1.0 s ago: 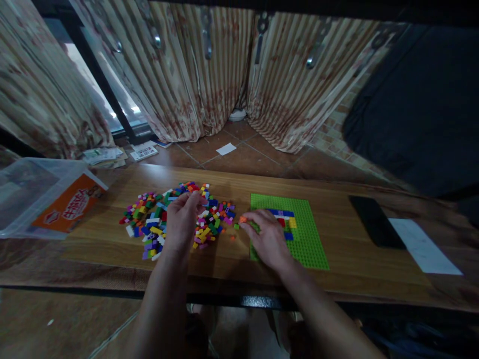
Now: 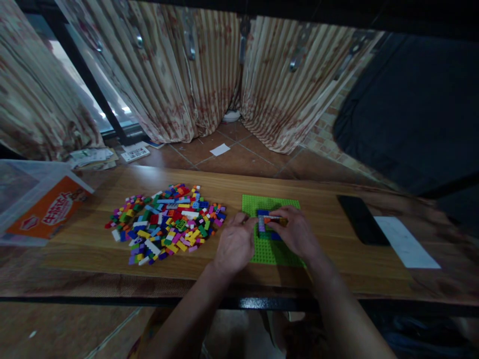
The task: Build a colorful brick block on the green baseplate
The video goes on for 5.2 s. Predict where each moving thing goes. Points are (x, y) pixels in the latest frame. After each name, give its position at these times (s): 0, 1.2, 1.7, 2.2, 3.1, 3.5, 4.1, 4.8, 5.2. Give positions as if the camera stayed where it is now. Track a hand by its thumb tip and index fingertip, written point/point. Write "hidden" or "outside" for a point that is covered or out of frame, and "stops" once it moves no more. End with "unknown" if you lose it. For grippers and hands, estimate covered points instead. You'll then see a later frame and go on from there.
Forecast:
left hand: (250, 230)/(259, 221) (252, 234)/(261, 221) (257, 236)/(266, 221) (260, 234)/(266, 223) (246, 223)/(252, 205) (191, 190)/(191, 184) (140, 196)/(142, 191) (161, 220)/(175, 210) (176, 230)/(184, 220)
right hand: (269, 221)/(268, 216) (281, 209)/(279, 211) (271, 216)/(273, 213) (271, 217)/(272, 214) unknown

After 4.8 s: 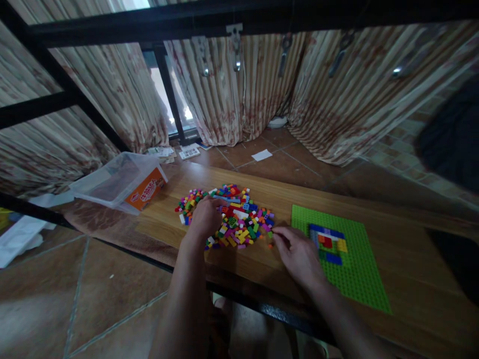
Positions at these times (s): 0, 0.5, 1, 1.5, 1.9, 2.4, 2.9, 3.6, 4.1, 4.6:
small lime green brick: hidden hidden (235, 219) (243, 209) (281, 223) (315, 233) (330, 244) (323, 242) stops
left hand: (216, 212)/(227, 205) (228, 224)/(236, 216) (233, 221)/(234, 219) (243, 213)/(242, 215) (281, 225)/(282, 226) (297, 231)/(298, 233) (311, 242)/(314, 245) (312, 244)/(315, 246) stops
right hand: (276, 236)/(271, 233) (277, 236)/(270, 236) (279, 235)/(271, 236) (281, 234)/(274, 236) (282, 236)/(279, 222) (320, 239)/(313, 231) (334, 249)/(329, 243) (321, 247)/(322, 243) (326, 248)/(318, 239) (325, 246)/(320, 240)

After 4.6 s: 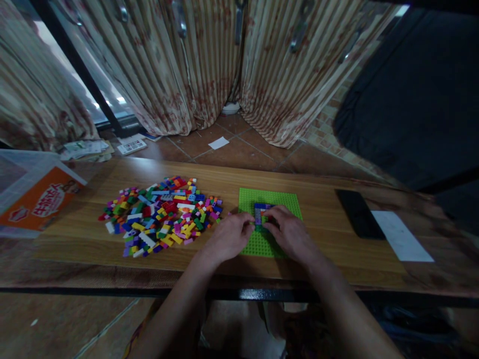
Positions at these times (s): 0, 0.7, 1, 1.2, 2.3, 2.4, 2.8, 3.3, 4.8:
left hand: (253, 226)/(258, 227) (252, 227)/(262, 222) (250, 232)/(264, 224) (250, 234)/(263, 225) (248, 225)/(259, 212) (235, 211)/(245, 200) (162, 187)/(164, 179) (120, 188)/(124, 185) (135, 192)/(136, 188)
right hand: (266, 223)/(262, 219) (273, 217)/(267, 216) (278, 221)/(265, 222) (276, 223)/(264, 224) (287, 207)/(279, 205) (286, 205)/(279, 204) (257, 215)/(250, 213) (218, 229)/(210, 221) (200, 230)/(192, 229)

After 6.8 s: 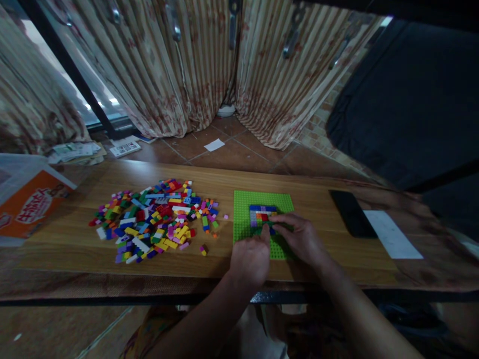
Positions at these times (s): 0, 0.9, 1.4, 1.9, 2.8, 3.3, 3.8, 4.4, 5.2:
small yellow and magenta brick piece: (204, 250) (204, 250) (204, 250) (204, 250) (204, 250) (204, 250) (194, 236) stops
left hand: (262, 247)/(265, 227) (260, 246)/(264, 226) (260, 243)/(263, 227) (262, 241)/(265, 225) (210, 194)/(214, 206) (148, 185)/(159, 199) (120, 192)/(127, 197) (114, 202)/(119, 204) (130, 221)/(143, 211)
right hand: (273, 225)/(268, 221) (273, 225)/(269, 216) (271, 221)/(271, 218) (269, 221)/(269, 221) (286, 199)/(286, 201) (206, 266)/(201, 258) (200, 245)/(194, 246) (213, 222)/(209, 220) (239, 214)/(240, 214)

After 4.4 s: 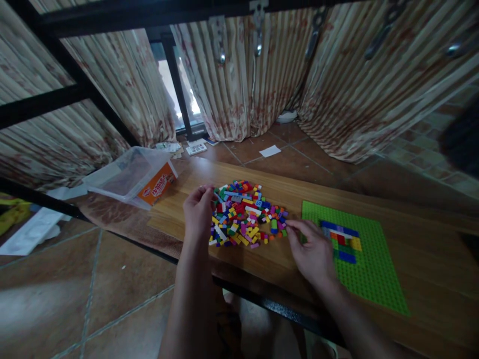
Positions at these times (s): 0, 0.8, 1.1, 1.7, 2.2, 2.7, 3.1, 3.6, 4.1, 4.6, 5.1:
left hand: (215, 191)/(217, 193) (215, 208)/(222, 202) (224, 205)/(230, 200) (236, 203)/(234, 203) (234, 200)/(233, 202) (225, 195)/(226, 194) (212, 194)/(213, 191) (193, 207)/(197, 206) (195, 217)/(197, 211) (195, 207)/(196, 205) (195, 199)/(196, 198)
right hand: (290, 228)/(284, 226) (314, 227)/(312, 227) (314, 226)/(309, 227) (292, 230)/(285, 232) (291, 232)/(286, 234) (286, 235)/(281, 237) (283, 237)/(279, 240) (276, 240)/(272, 240) (266, 246)/(262, 246) stops

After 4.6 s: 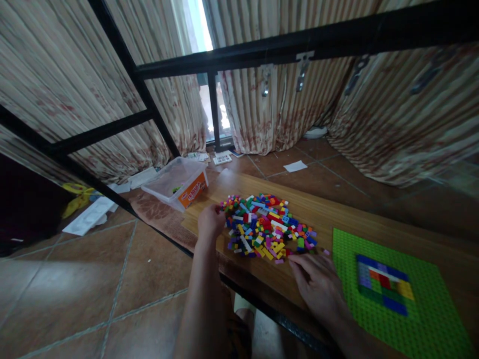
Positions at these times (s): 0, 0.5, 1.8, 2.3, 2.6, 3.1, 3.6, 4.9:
small orange brick: hidden hidden (321, 233) (318, 233) (313, 228) (308, 233) (310, 235) hidden
left hand: (224, 214)/(224, 212) (225, 207)/(225, 206) (329, 241)/(327, 244) (326, 239)/(326, 245) (323, 233)/(318, 239) (322, 238)/(321, 242) (323, 240)/(322, 244) (293, 219)/(296, 222)
right hand: (292, 262)/(287, 262) (293, 259)/(287, 260) (331, 241)/(325, 237) (337, 242)/(328, 242) (337, 240)/(330, 243) (324, 241)/(319, 244) (328, 244)/(320, 244) (317, 246)/(309, 238)

